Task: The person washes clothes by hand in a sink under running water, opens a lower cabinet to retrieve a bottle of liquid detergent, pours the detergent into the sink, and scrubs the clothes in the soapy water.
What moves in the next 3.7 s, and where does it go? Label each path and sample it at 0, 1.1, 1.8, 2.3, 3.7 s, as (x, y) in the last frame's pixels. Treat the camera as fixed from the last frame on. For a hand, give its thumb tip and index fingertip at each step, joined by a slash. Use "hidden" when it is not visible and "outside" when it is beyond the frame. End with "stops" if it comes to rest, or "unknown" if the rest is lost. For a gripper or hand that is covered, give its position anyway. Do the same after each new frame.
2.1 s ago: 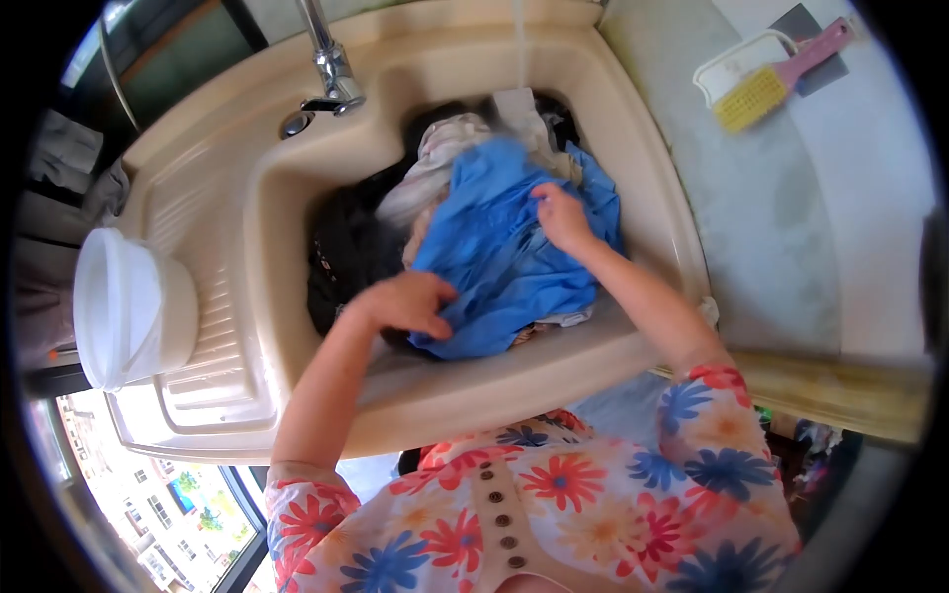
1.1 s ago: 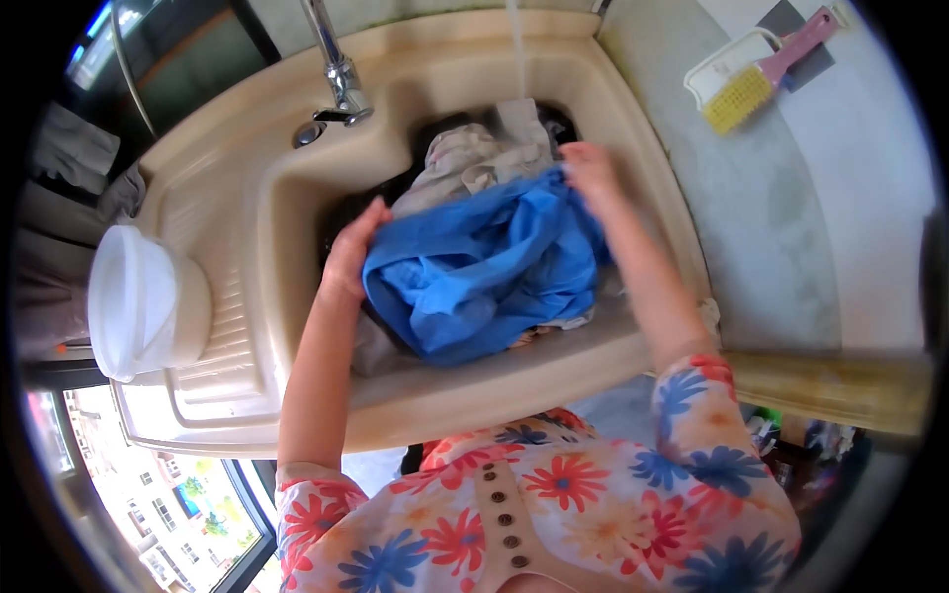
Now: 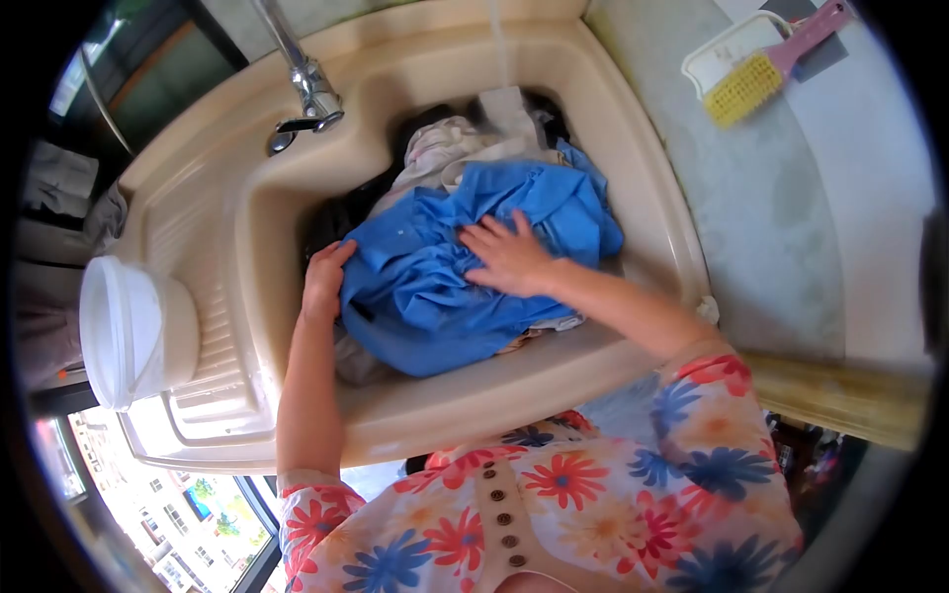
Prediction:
blue garment: (472, 267) (495, 268) stops
off-white and beige garment: (463, 150) (482, 153) (490, 171) (446, 171) (446, 171)
left hand: (353, 241)/(361, 242) (515, 159)/(509, 127) (498, 174)/(495, 155) (430, 244)/(426, 238) (426, 225)/(433, 222)
right hand: (477, 259)/(476, 223) (516, 248)/(510, 221) (526, 242)/(522, 237) (557, 201)/(553, 190) (434, 204)/(442, 212)

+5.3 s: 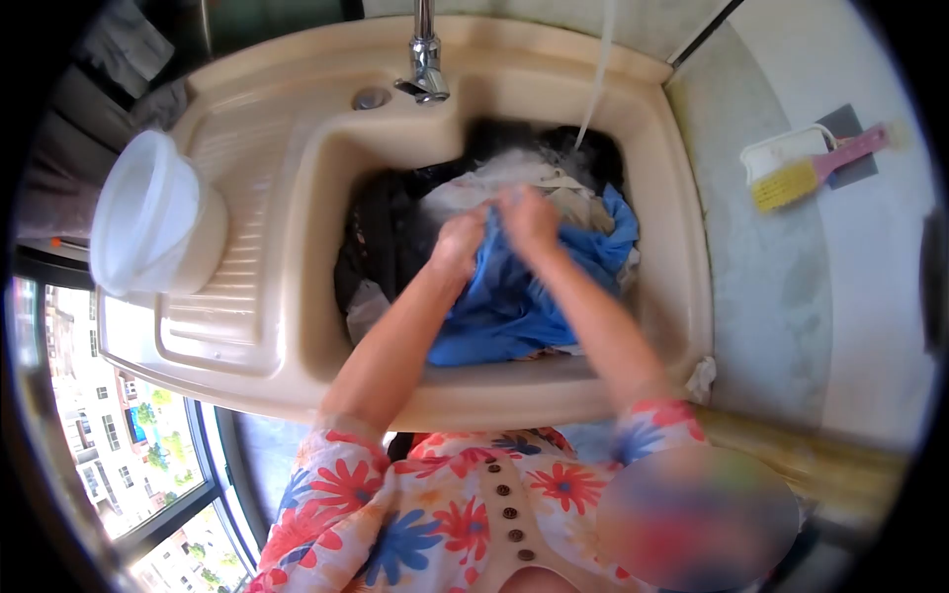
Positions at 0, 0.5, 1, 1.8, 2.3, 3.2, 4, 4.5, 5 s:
blue garment: (519, 294) (502, 285) (506, 282) (494, 275) (503, 258) (492, 271) (507, 261) (498, 293) (510, 291)
left hand: (489, 203)/(501, 205) (437, 249)/(423, 215) (439, 200)/(439, 212) (417, 179)/(421, 191) (433, 198)/(426, 194) (436, 191)/(435, 189) (430, 190)/(438, 165) (444, 202)/(454, 200) (465, 202)/(472, 207)
right hand: (502, 195)/(512, 199) (529, 283)/(533, 239) (557, 241)/(562, 230) (545, 215)/(549, 212) (569, 155)/(574, 152) (506, 204)/(516, 196) (536, 185)/(526, 176) (436, 186)/(442, 195) (462, 196)/(466, 198)

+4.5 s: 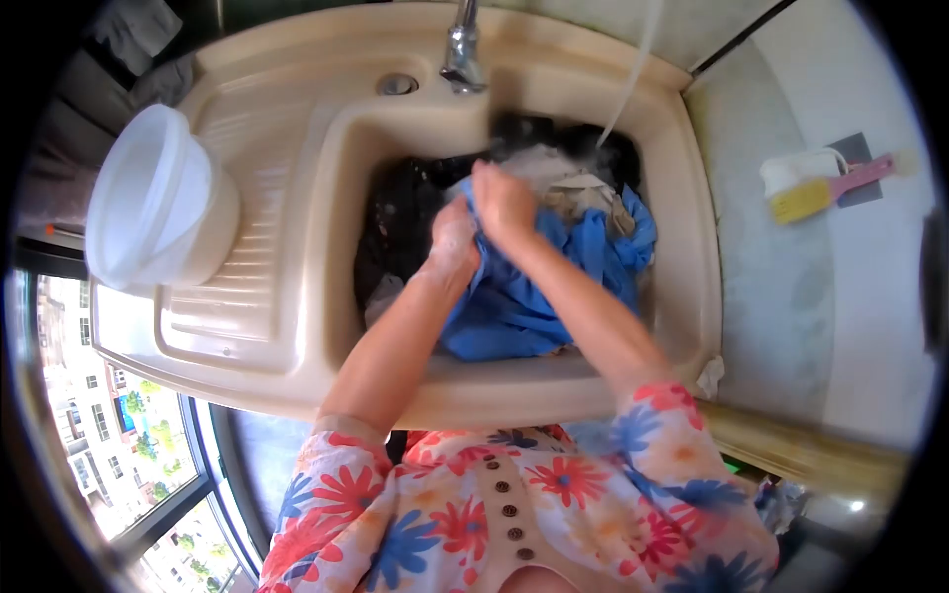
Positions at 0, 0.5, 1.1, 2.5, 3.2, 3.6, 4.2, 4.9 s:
blue garment: (526, 289) (535, 288) (528, 267) (547, 254) (545, 248) (544, 247) (554, 258) (557, 236)
left hand: (473, 195)/(482, 193) (494, 196)/(500, 202) (467, 184)/(466, 178) (430, 302)/(438, 305) (514, 255)/(507, 234) (469, 262)/(471, 251) (508, 254)/(508, 247) (516, 174)/(528, 178)
right hand: (470, 179)/(474, 188) (493, 190)/(495, 192) (512, 180)/(501, 170) (665, 204)/(664, 196) (584, 298)/(581, 299) (573, 313)/(580, 313) (647, 229)/(645, 230) (570, 269)/(578, 247)

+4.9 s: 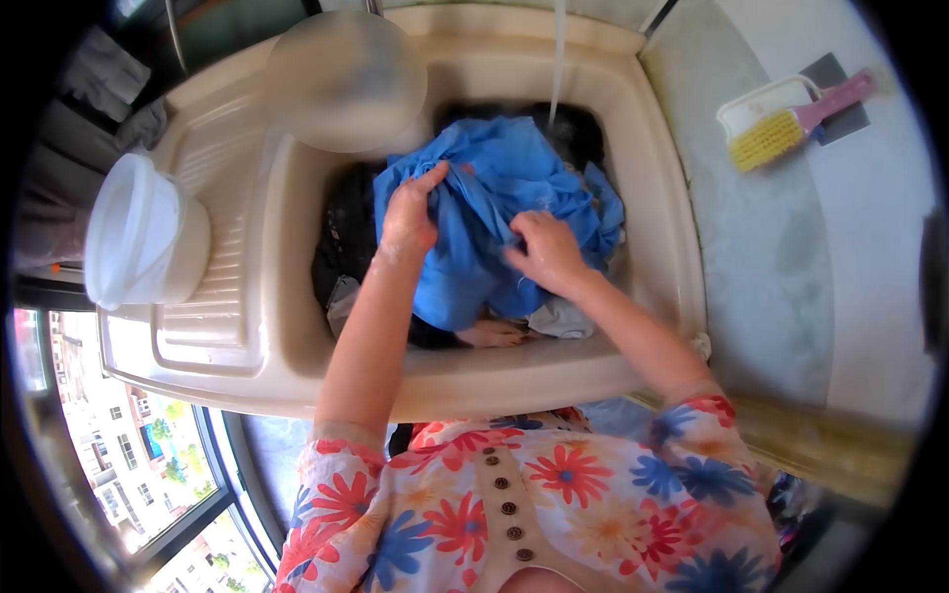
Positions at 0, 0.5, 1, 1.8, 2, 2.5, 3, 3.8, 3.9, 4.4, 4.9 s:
blue garment: (492, 219) (502, 219) (490, 224) (518, 214) (522, 210) (513, 225) (515, 199) (501, 208) (502, 201) (503, 181) (488, 202)
left hand: (440, 163)/(456, 165) (446, 181)/(456, 181) (443, 187)/(457, 183) (510, 186)/(498, 154) (509, 167)/(498, 152) (467, 184)/(476, 191) (489, 203)/(482, 164) (451, 159)/(476, 154) (442, 179)/(461, 163) (480, 192)/(474, 150) (456, 168)/(472, 170)
right hand: (512, 252)/(519, 228) (468, 168)/(469, 163) (437, 177)/(444, 185) (523, 171)/(531, 154) (532, 161)/(539, 150) (479, 146)/(485, 153) (535, 172)/(544, 149) (481, 202)/(484, 179) (446, 216)/(446, 189) (520, 196)/(529, 149) (454, 199)/(457, 167)

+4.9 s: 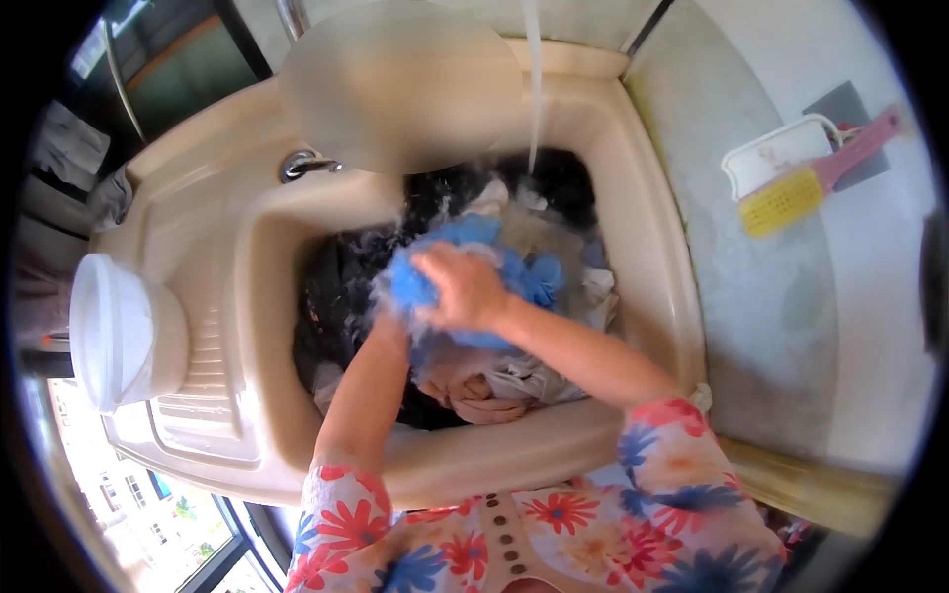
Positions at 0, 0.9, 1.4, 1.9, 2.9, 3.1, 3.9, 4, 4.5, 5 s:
blue garment: (472, 274) (501, 260) (470, 261) (487, 249) (461, 275) (476, 274) (440, 291) (453, 295) (448, 287) (440, 290)
left hand: (433, 234)/(452, 232) (467, 248)/(463, 239) (296, 163)/(316, 186) (476, 253)/(473, 227) (457, 266)/(440, 235) (464, 265)/(464, 251) (427, 280)/(438, 280) (434, 278)/(435, 268) (431, 271)/(433, 250) (397, 297)/(383, 262)
right hand: (433, 283)/(433, 246) (526, 248)/(531, 234) (534, 253)/(539, 239) (517, 253)/(510, 227) (521, 295)/(534, 260) (556, 251)/(555, 238) (453, 256)/(458, 256) (501, 223)/(510, 227) (484, 261)/(494, 250) (499, 211)/(513, 205)

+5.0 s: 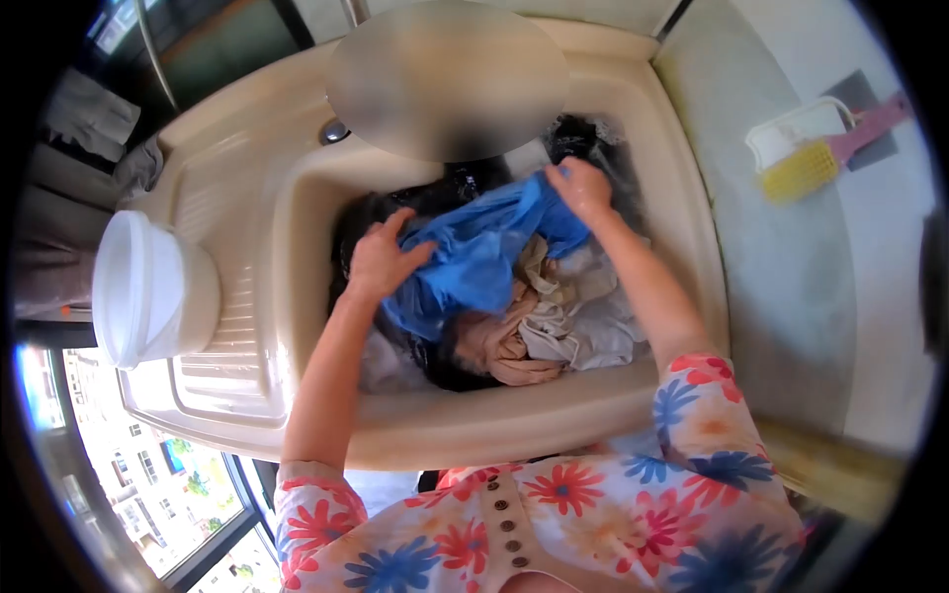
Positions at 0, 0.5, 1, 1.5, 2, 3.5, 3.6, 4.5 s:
blue garment: (477, 249) (456, 267) (469, 251) (463, 239) (429, 251) (475, 260) (475, 241) (479, 228)
left hand: (434, 255)/(422, 222) (472, 265)/(464, 247) (429, 269)/(415, 254) (419, 297)/(409, 266) (465, 194)/(479, 181) (487, 264)/(487, 239) (416, 257)/(412, 236) (118, 363)/(133, 354)
right hand: (535, 179)/(548, 175) (510, 223)/(510, 205) (482, 216)/(487, 202) (483, 268)/(496, 246) (497, 180)/(454, 177) (542, 211)/(533, 213) (564, 252)/(563, 234) (577, 383)/(576, 373)

